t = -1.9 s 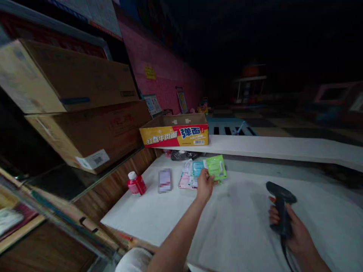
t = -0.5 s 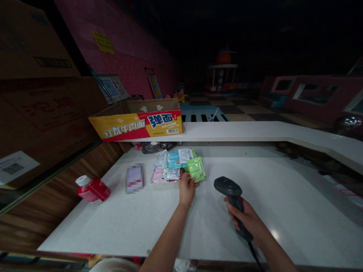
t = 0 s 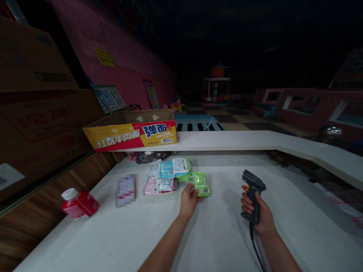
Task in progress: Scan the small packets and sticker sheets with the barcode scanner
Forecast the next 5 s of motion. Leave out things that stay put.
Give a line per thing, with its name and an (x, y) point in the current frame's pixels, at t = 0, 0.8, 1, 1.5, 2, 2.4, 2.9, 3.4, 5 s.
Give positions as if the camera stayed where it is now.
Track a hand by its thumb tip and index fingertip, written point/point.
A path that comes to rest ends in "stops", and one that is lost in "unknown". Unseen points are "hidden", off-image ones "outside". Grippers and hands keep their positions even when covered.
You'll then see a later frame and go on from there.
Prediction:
black barcode scanner: (253, 193) (253, 191) (258, 190) (257, 192) (257, 193) (256, 193) (244, 197) (232, 205) (249, 191)
green packet: (201, 184) (219, 169) (224, 169) stops
silver-white packet: (180, 165) (180, 165) (180, 165) (180, 165) (181, 164) (183, 161) (200, 184) (198, 184) hidden
left hand: (200, 188)/(197, 187) (220, 187)/(219, 179) (225, 183)/(224, 175) (199, 172)/(198, 168) (182, 167)/(173, 165) (182, 166)/(177, 161) (196, 183)/(192, 184) (193, 183)/(191, 184) unknown
right hand: (254, 191)/(245, 187) (253, 188)/(246, 188) (257, 188)/(250, 185) (256, 190)/(250, 186) (255, 190)/(248, 187) (255, 191)/(248, 188) (240, 195)/(234, 193) (227, 211)/(227, 210) (247, 186)/(240, 187)

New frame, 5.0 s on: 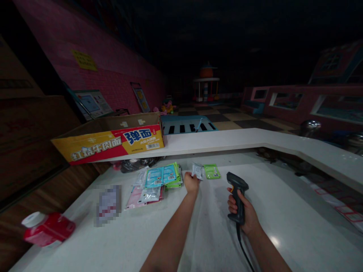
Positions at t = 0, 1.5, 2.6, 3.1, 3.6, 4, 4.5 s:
black barcode scanner: (238, 194) (239, 198) (239, 198) (227, 204) (220, 211) (222, 211) (233, 199)
blue packet: (154, 177) (156, 178) (186, 182) (186, 187) (183, 183) (182, 182) (184, 184)
right hand: (236, 190)/(230, 190) (236, 194)/(231, 193) (236, 195)/(230, 193) (221, 205)/(218, 202) (214, 217)/(214, 216) (215, 216)/(215, 216) (231, 195)/(224, 195)

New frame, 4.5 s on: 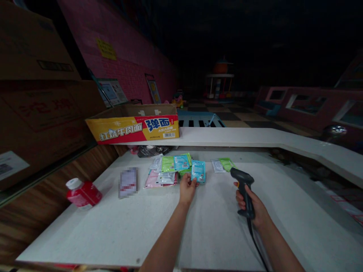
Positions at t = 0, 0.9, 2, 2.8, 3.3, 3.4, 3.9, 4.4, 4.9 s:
black barcode scanner: (244, 190) (258, 187) (255, 186) (254, 189) (254, 190) (253, 189) (239, 190) (236, 199) (238, 198)
blue packet: (198, 172) (221, 161) (225, 161) stops
blue packet: (181, 162) (181, 162) (181, 162) (181, 161) (189, 158) (197, 162) (199, 171) stops
left hand: (198, 177)/(193, 179) (220, 162)/(219, 164) (224, 174)/(224, 165) (184, 163)/(174, 163) (186, 162)/(183, 160) (194, 165)/(190, 164) (200, 173)/(196, 175) stops
right hand: (243, 185)/(236, 186) (258, 183)/(253, 183) (255, 182)/(250, 182) (253, 185)/(248, 184) (253, 185)/(247, 184) (253, 185)/(247, 184) (235, 188)/(232, 188) (230, 200)/(230, 201) (233, 199)/(232, 199)

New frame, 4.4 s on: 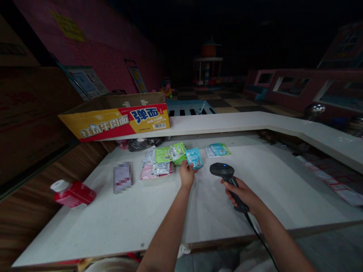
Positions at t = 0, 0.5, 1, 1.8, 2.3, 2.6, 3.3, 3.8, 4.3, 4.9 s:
black barcode scanner: (228, 181) (230, 179) (242, 168) (242, 166) (242, 165) (242, 165) (243, 167) stops
blue packet: (194, 158) (194, 159) (196, 159) (208, 147) (207, 149) stops
green packet: (162, 155) (162, 155) (162, 155) (162, 155) (162, 155) (162, 155) (162, 155) (162, 155) (163, 151) (197, 159)
left hand: (194, 161)/(192, 163) (195, 161)/(191, 163) (196, 162)/(192, 163) (207, 149)/(205, 150) (205, 151)/(203, 151) (208, 154)/(207, 153) (197, 156)/(197, 150) (166, 159)/(155, 160) (163, 156)/(161, 157) (199, 163)/(194, 164)
right hand: (223, 182)/(223, 183) (225, 180)/(224, 181) (242, 163)/(237, 163) (242, 161)/(237, 162) (243, 161)/(237, 162) (243, 161)/(238, 161) (242, 164)/(237, 163) (244, 167)/(239, 165) stops

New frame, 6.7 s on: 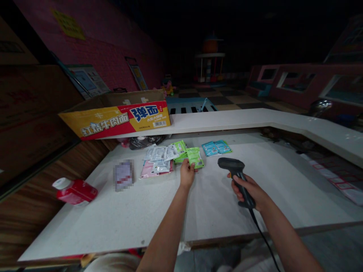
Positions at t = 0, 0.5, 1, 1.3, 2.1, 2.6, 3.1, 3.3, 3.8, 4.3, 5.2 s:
black barcode scanner: (237, 175) (244, 164) (246, 162) (246, 162) (246, 162) (246, 162) (246, 165) (246, 165) (246, 166) (246, 166) (228, 175)
green packet: (195, 158) (197, 158) (210, 147) (215, 144) (216, 146) (218, 145) stops
silver-white packet: (158, 153) (158, 153) (158, 153) (158, 153) (158, 153) (158, 153) (158, 153) (153, 152) (157, 153) (198, 155) (198, 159)
left hand: (196, 162)/(193, 162) (199, 163)/(196, 163) (212, 149)/(209, 150) (216, 145)/(214, 145) (218, 153)/(218, 148) (217, 154)/(218, 148) (184, 152)/(184, 147) (164, 154)/(161, 150) (161, 158)/(151, 152) (192, 157)/(189, 156) (192, 166)/(194, 157)
right hand: (232, 176)/(229, 176) (245, 161)/(238, 161) (248, 159)/(241, 159) (248, 158)/(242, 159) (247, 158)/(242, 158) (247, 159)/(241, 158) (246, 161)/(241, 160) (246, 163)/(241, 161) (246, 164)/(241, 162) (246, 163)/(241, 162) (224, 180)/(222, 178)

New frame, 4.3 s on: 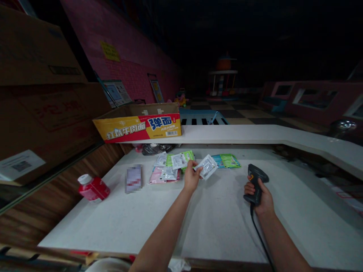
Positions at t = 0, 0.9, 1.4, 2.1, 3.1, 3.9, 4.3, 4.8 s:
black barcode scanner: (256, 183) (236, 190) (237, 192) (252, 182) stops
silver-white packet: (206, 166) (206, 170) (205, 170) (208, 168) (217, 159) stops
silver-white packet: (178, 161) (178, 161) (178, 161) (178, 161) (178, 161) (180, 159) (181, 160) (201, 170)
bunch of green packets: (188, 159) (188, 159) (188, 159) (188, 159) (188, 159) (188, 159) (188, 159) (201, 160)
left hand: (200, 168)/(197, 166) (200, 176)/(202, 168) (200, 176)/(201, 168) (205, 173)/(204, 167) (216, 171)/(215, 162) (184, 163)/(173, 156) (181, 161)/(178, 159) (205, 174)/(200, 166)
right hand: (256, 180)/(250, 178) (231, 195)/(230, 193) (232, 196)/(231, 195) (253, 178)/(247, 177) stops

